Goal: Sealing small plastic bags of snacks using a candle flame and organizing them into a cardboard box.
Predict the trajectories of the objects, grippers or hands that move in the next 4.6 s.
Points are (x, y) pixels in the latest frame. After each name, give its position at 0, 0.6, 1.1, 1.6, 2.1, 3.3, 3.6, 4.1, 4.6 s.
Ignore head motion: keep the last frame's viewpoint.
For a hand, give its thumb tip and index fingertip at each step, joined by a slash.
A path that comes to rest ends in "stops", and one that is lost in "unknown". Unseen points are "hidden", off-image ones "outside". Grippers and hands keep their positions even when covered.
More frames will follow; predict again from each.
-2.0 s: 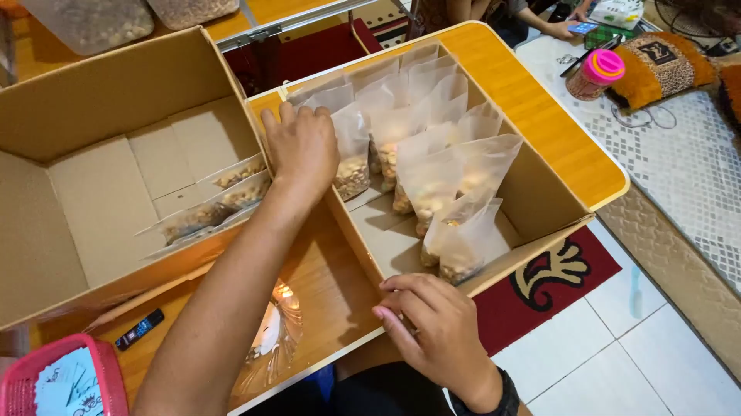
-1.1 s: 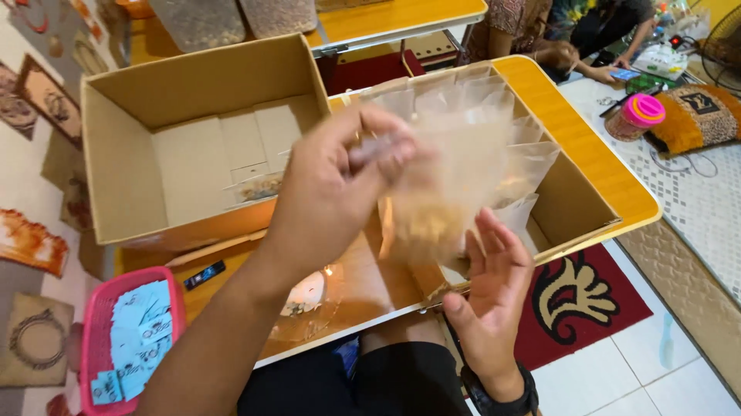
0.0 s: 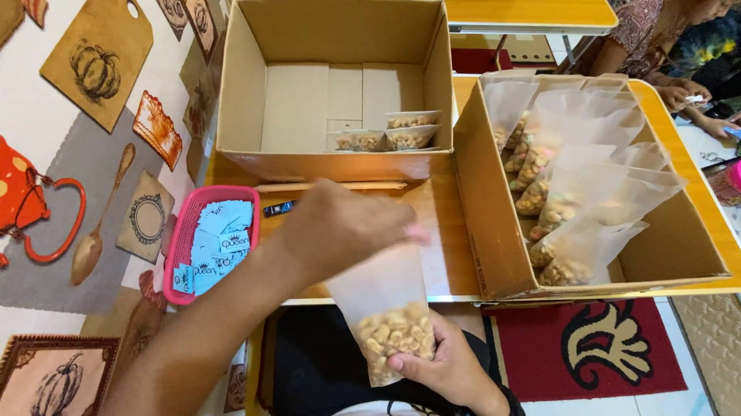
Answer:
clear plastic bag of nuts: (386, 314) (370, 273) (383, 288) (387, 289) (373, 283) (373, 274) (370, 274) (359, 271) (355, 269)
left hand: (426, 244)/(393, 232) (396, 327)/(396, 329) (394, 328)/(392, 308) (379, 308)/(387, 308) (390, 312)/(379, 276) (378, 288)/(378, 288) (376, 290)/(372, 283) (372, 292)/(364, 255) (365, 289)/(362, 252)
right hand: (388, 362)/(390, 330) (404, 327)/(404, 281) (403, 333)/(397, 301) (414, 320)/(398, 310) (397, 329)/(387, 318) (406, 333)/(382, 337) (413, 325)/(396, 349) (412, 326)/(392, 321) (405, 326)/(385, 341)

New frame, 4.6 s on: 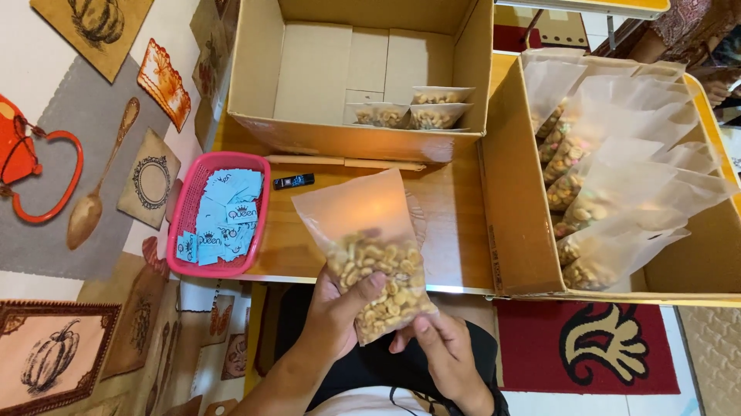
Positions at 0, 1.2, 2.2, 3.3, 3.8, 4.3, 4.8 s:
clear plastic bag of nuts: (370, 257) (386, 259) (373, 256) (408, 312) (407, 324) (417, 305) (379, 314)
left hand: (381, 279)/(379, 239) (399, 279)/(397, 286) (372, 269)/(384, 246) (408, 348)/(417, 332) (415, 345)/(418, 324) (412, 361)/(417, 334) (283, 320)/(395, 322)
right hand: (420, 320)/(396, 333) (396, 332)/(382, 344) (412, 321)/(386, 348) (457, 252)/(418, 250) (370, 270)/(409, 269) (378, 238)/(427, 238) (337, 248)/(378, 244)

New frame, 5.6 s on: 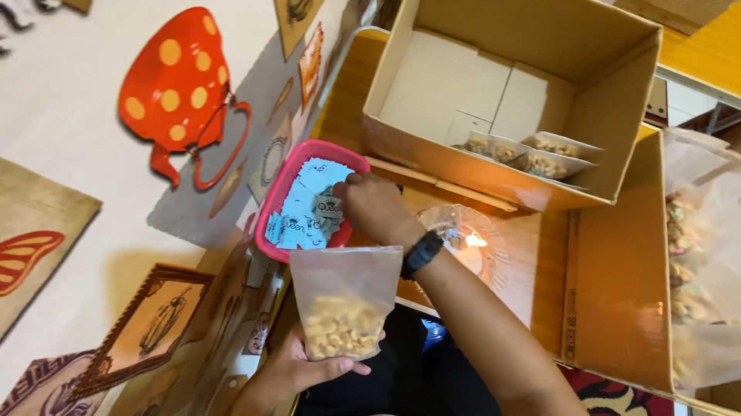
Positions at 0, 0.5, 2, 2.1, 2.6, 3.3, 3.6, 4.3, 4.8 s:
clear plastic bag of nuts: (344, 303) (336, 299) (515, 366) (512, 364) (529, 364) (515, 356) (526, 348) (510, 350) (516, 359)
small blue paper label: (328, 208) (317, 206) (626, 364) (608, 367) (573, 358) (530, 364) (545, 363) (514, 369) (519, 378)
left hand: (356, 363)/(366, 315) (337, 354)/(349, 314) (499, 409)/(507, 350) (501, 404)/(507, 348) (510, 404)/(516, 351) (504, 400)/(510, 359) (504, 394)/(511, 362) (507, 394)/(511, 353) (509, 388)/(515, 362)
right hand: (348, 202)/(343, 200) (331, 201)/(332, 195) (652, 374)/(637, 344) (633, 380)/(632, 363) (584, 357)/(568, 348) (578, 342)/(585, 354) (567, 364)/(559, 348) (537, 353)/(523, 346) (539, 370)/(527, 363)

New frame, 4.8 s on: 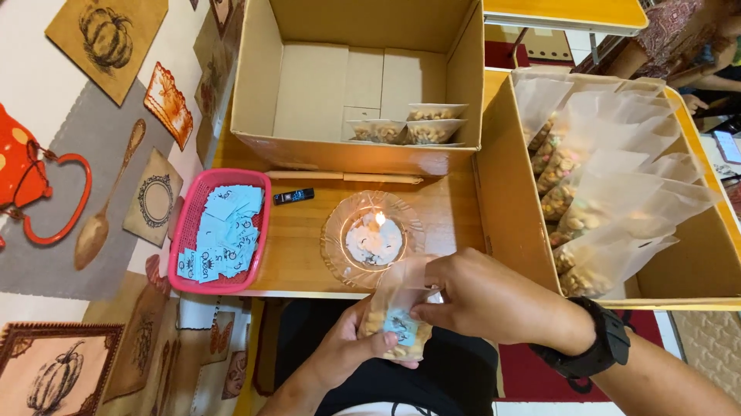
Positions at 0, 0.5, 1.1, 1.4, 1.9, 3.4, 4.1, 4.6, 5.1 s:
clear plastic bag of nuts: (399, 312) (404, 315) (415, 322) (407, 297) (420, 316) (438, 308) (433, 309) (427, 302) (427, 308)
small blue paper label: (401, 328) (398, 346) (393, 365) (399, 345) (408, 358) (432, 349) (430, 339) (422, 326) (421, 334)
left hand: (398, 340)/(412, 317) (395, 348)/(413, 327) (391, 375)/(407, 346) (400, 352)/(409, 321) (410, 366)/(414, 332) (418, 328)/(424, 305) (405, 298)/(400, 298) (394, 287)/(393, 285) (392, 290)/(392, 277)
right hand: (412, 315)/(404, 313) (416, 314)/(415, 313) (483, 299)/(473, 294) (470, 339)/(445, 267) (507, 265)/(493, 245) (479, 307)/(455, 312) (469, 302)/(465, 294) (473, 288)/(473, 281) (472, 292)/(477, 282)

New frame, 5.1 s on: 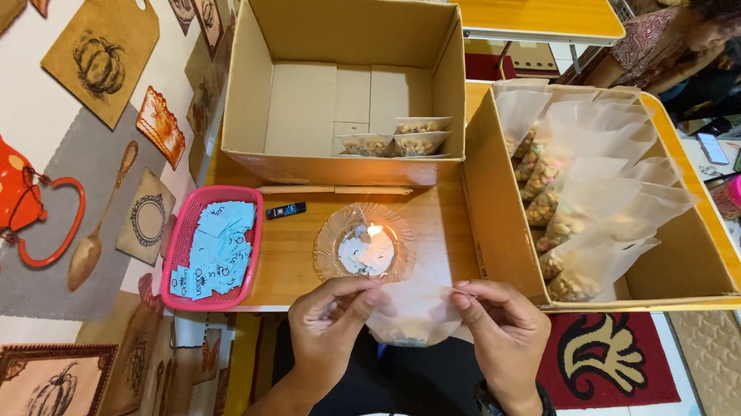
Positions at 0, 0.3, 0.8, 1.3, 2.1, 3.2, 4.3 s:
clear plastic bag of nuts: (413, 314) (413, 316) (412, 315) (413, 321) (406, 317) (400, 319) (395, 316)
left hand: (378, 298)/(379, 285) (375, 297)/(375, 287) (368, 300)/(371, 288) (366, 307)/(372, 308) (369, 308)/(371, 300) (363, 306)/(363, 302) (393, 304)/(396, 300)
right hand: (458, 297)/(462, 287) (459, 300)/(464, 290) (461, 300)/(463, 289) (471, 307)/(467, 309) (451, 325)/(448, 312) (455, 315)/(453, 315) (400, 310)/(403, 304)

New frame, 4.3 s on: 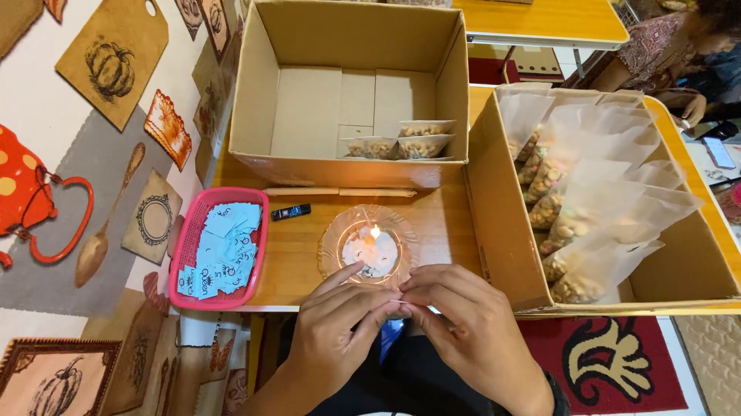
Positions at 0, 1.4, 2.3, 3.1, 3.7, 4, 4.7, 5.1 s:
clear plastic bag of nuts: (397, 314) (412, 312) (409, 320) (402, 313) (402, 308) (405, 313) (413, 319) (420, 326)
left hand: (396, 303)/(398, 299) (370, 297)/(373, 282) (353, 304)/(372, 308) (367, 307)/(369, 298) (368, 297)/(368, 294) (373, 308)/(374, 304) (373, 318)/(381, 307) (420, 351)/(415, 297)
right hand: (402, 309)/(405, 303) (464, 299)/(462, 291) (469, 309)/(457, 310) (450, 319)/(445, 307) (451, 308)/(447, 286) (458, 308)/(451, 286) (449, 316)/(448, 306) (430, 318)/(430, 312)

